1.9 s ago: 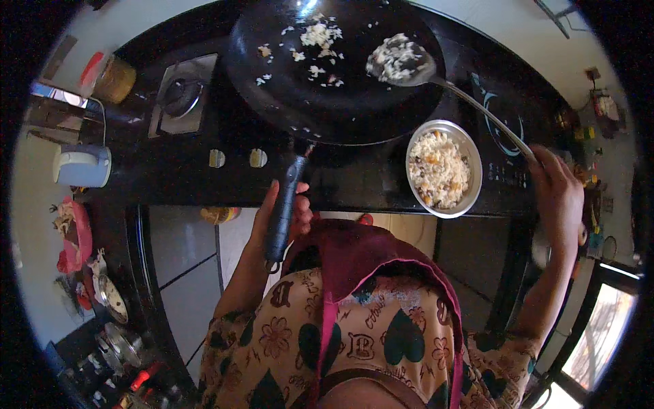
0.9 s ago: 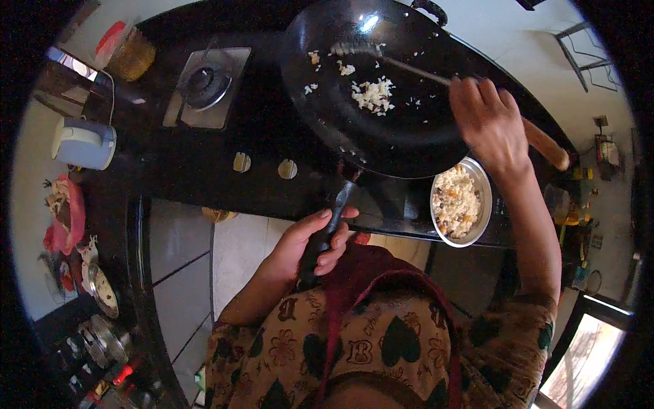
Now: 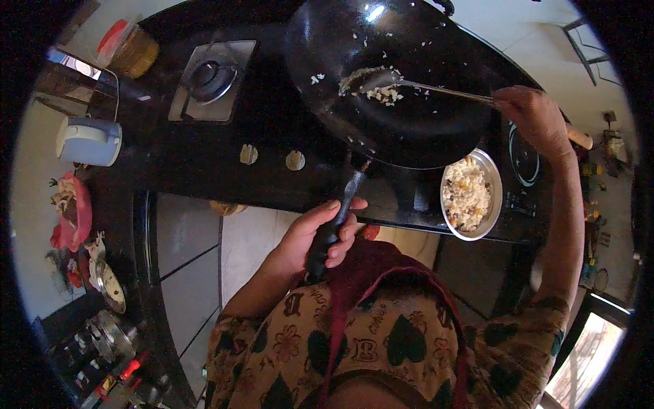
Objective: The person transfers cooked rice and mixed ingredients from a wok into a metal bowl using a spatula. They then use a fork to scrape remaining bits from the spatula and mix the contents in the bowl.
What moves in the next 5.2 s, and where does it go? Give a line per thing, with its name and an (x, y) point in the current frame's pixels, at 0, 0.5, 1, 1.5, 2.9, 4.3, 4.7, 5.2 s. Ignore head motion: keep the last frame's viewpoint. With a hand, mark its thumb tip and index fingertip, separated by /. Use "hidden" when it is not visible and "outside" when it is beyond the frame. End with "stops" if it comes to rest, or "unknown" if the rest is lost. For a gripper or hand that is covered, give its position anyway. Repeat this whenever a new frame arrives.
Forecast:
black wok: (386, 84) (386, 86) (392, 85) (397, 89) (456, 99) (460, 98) (458, 114) (469, 121)
metal spatula with wooden handle: (455, 93) (455, 75) (463, 60) (456, 54) (524, 260) (535, 227) (525, 243) (549, 205)
left hand: (333, 201)/(362, 203) (332, 201)/(360, 204) (342, 202)/(362, 205) (356, 243)/(351, 230) (381, 227)/(379, 214) (386, 225)/(384, 213) (381, 232)/(380, 217) (389, 233)/(391, 219)
right hand: (506, 105)/(501, 94) (492, 75)/(490, 67) (494, 67)/(496, 64) (489, 80)/(491, 67) (534, 290)/(538, 286) (534, 262)/(540, 258) (526, 272)/(531, 270) (540, 247)/(547, 244)

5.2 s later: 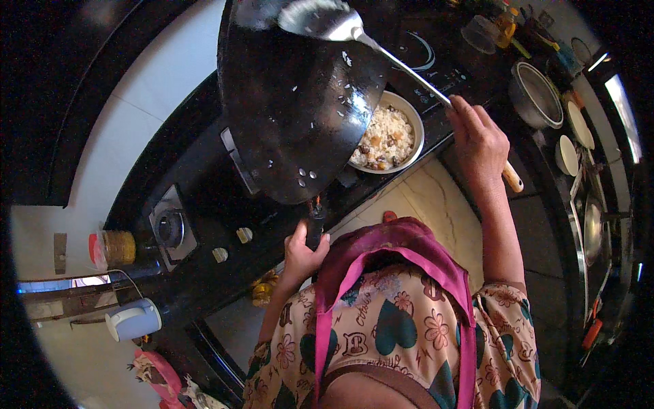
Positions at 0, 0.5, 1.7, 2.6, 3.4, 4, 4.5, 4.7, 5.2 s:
black wok: (298, 102) (292, 103) (292, 103) (231, 107) (249, 128) (258, 138) stops
metal spatula with wooden handle: (414, 75) (438, 130) (456, 132) (453, 147) (459, 144) (452, 154) (453, 151) (451, 147) (433, 154)
left hand: (326, 235)/(318, 224) (321, 233)/(313, 223) (318, 228)/(308, 217) (284, 249)/(275, 240) (263, 252)/(267, 245) (351, 145)/(348, 139) (369, 116)/(362, 118) (361, 115)/(356, 118) (321, 364)/(317, 369)
right hand: (452, 113)/(456, 102) (480, 158)/(481, 146) (492, 149)/(493, 140) (494, 182)/(494, 175) (485, 192)/(485, 185) (484, 182)/(483, 177) (486, 171)/(484, 167) (484, 166)/(480, 162) (475, 157)/(470, 154)

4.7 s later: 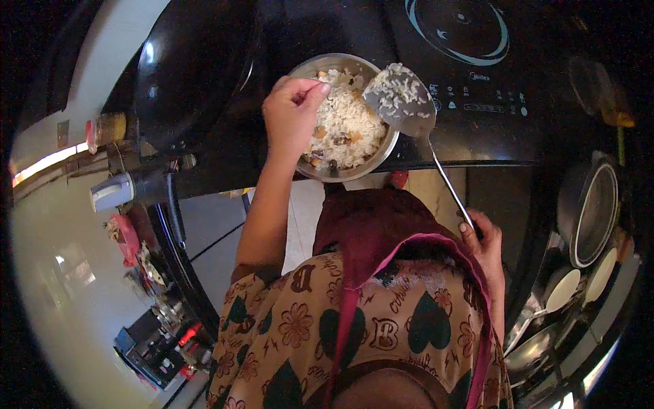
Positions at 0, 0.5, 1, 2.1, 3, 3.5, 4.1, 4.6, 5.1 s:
metal spatula with wooden handle: (442, 174) (411, 170) (389, 200) (424, 185) (419, 178) (446, 154) (440, 146) (379, 204) (424, 195)
metal bowl of rice: (338, 118) (338, 118) (338, 118) (332, 122) (330, 125) (330, 126) (328, 125) (353, 122) (367, 122)
left hand: (322, 87)/(316, 88) (237, 285)/(234, 287) (280, 209)/(278, 196) (294, 150)/(299, 140) (288, 142)/(292, 139) (286, 146)/(291, 141) (289, 147)/(294, 143) (325, 170)/(332, 164) (341, 169)/(344, 165)
right hand: (463, 226)/(465, 215) (457, 211)/(456, 202) (442, 242)/(441, 227) (418, 247)/(420, 239) (474, 219)/(475, 204) (472, 213)/(470, 206) (453, 225)/(454, 215) (403, 268)/(411, 251) (433, 250)/(435, 243)

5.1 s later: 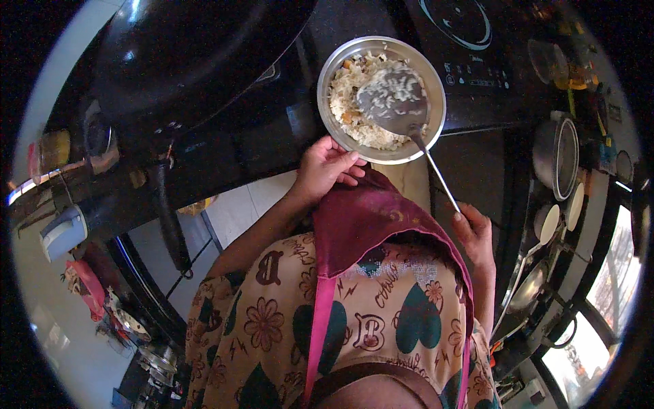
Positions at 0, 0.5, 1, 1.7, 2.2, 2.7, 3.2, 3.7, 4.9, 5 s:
metal spatula with wooden handle: (433, 167) (417, 168) (451, 161) (437, 147) (458, 107) (461, 131) (443, 161) (445, 180) (476, 188) (476, 183)
metal bowl of rice: (381, 100) (379, 102) (375, 102) (376, 102) (376, 101) (375, 101) (371, 99) stops
left hand: (355, 152)/(353, 149) (334, 138)/(332, 138) (330, 136)/(327, 136) (326, 126)/(324, 125) (324, 125)/(322, 125) (321, 126)/(319, 124) (321, 125)/(320, 124) (315, 112)/(311, 114) (313, 106)/(309, 108) (313, 106)/(309, 108)
right hand: (455, 215)/(451, 209) (444, 224)/(443, 215) (461, 224)/(452, 221) (489, 199)/(473, 162) (505, 156)/(499, 134) (500, 183)/(497, 161) (461, 211)/(465, 193) (467, 222)/(468, 207) (500, 229)/(501, 211) (501, 226)/(503, 208)

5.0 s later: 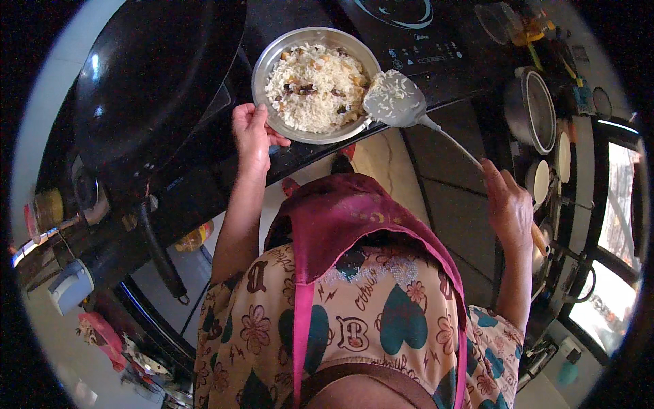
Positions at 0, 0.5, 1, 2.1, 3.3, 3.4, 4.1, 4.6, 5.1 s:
metal spatula with wooden handle: (454, 143) (451, 118) (419, 143) (396, 114) (421, 117) (415, 115) (493, 134) (438, 147) (389, 186)
metal bowl of rice: (317, 86) (319, 85) (332, 65) stops
black chopstick: hidden hidden hidden hidden hidden hidden hidden (595, 189) (462, 114)
left hand: (261, 104)/(259, 107) (262, 102)/(260, 106) (367, 167)/(373, 171) (394, 110)/(399, 139) (418, 64)/(425, 107) (412, 67)/(417, 109) (484, 95)/(496, 126) (433, 151)/(446, 190) (391, 221)/(400, 257)
right hand: (494, 184)/(490, 163) (504, 170)/(499, 144) (459, 182)/(457, 165) (561, 174)/(568, 167) (571, 220)/(572, 219) (568, 214)/(568, 213) (548, 207)/(546, 207) (601, 196)/(602, 197) (471, 176)/(483, 160)

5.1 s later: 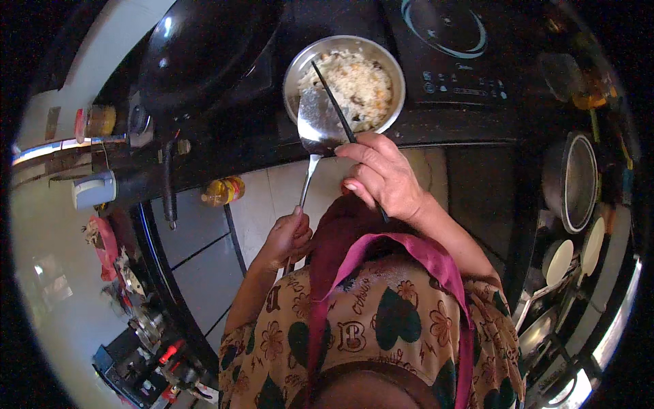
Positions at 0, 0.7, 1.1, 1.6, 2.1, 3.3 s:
metal spatula with wooden handle: (308, 181) (293, 161) (295, 170) (296, 178) (302, 178) (315, 181)
black chopstick: (348, 133) (373, 131) (370, 131) (346, 144) (370, 130) (365, 118)
left hand: (299, 205)/(295, 235) (287, 176)/(289, 206) (291, 189)/(289, 221) (291, 200)/(290, 232) (297, 204)/(301, 237) (310, 206)/(313, 237)
right hand: (348, 185)/(360, 175) (378, 173)/(387, 170) (377, 178)/(376, 166) (379, 187)/(368, 169) (390, 179)/(383, 160) (387, 176)/(385, 160)

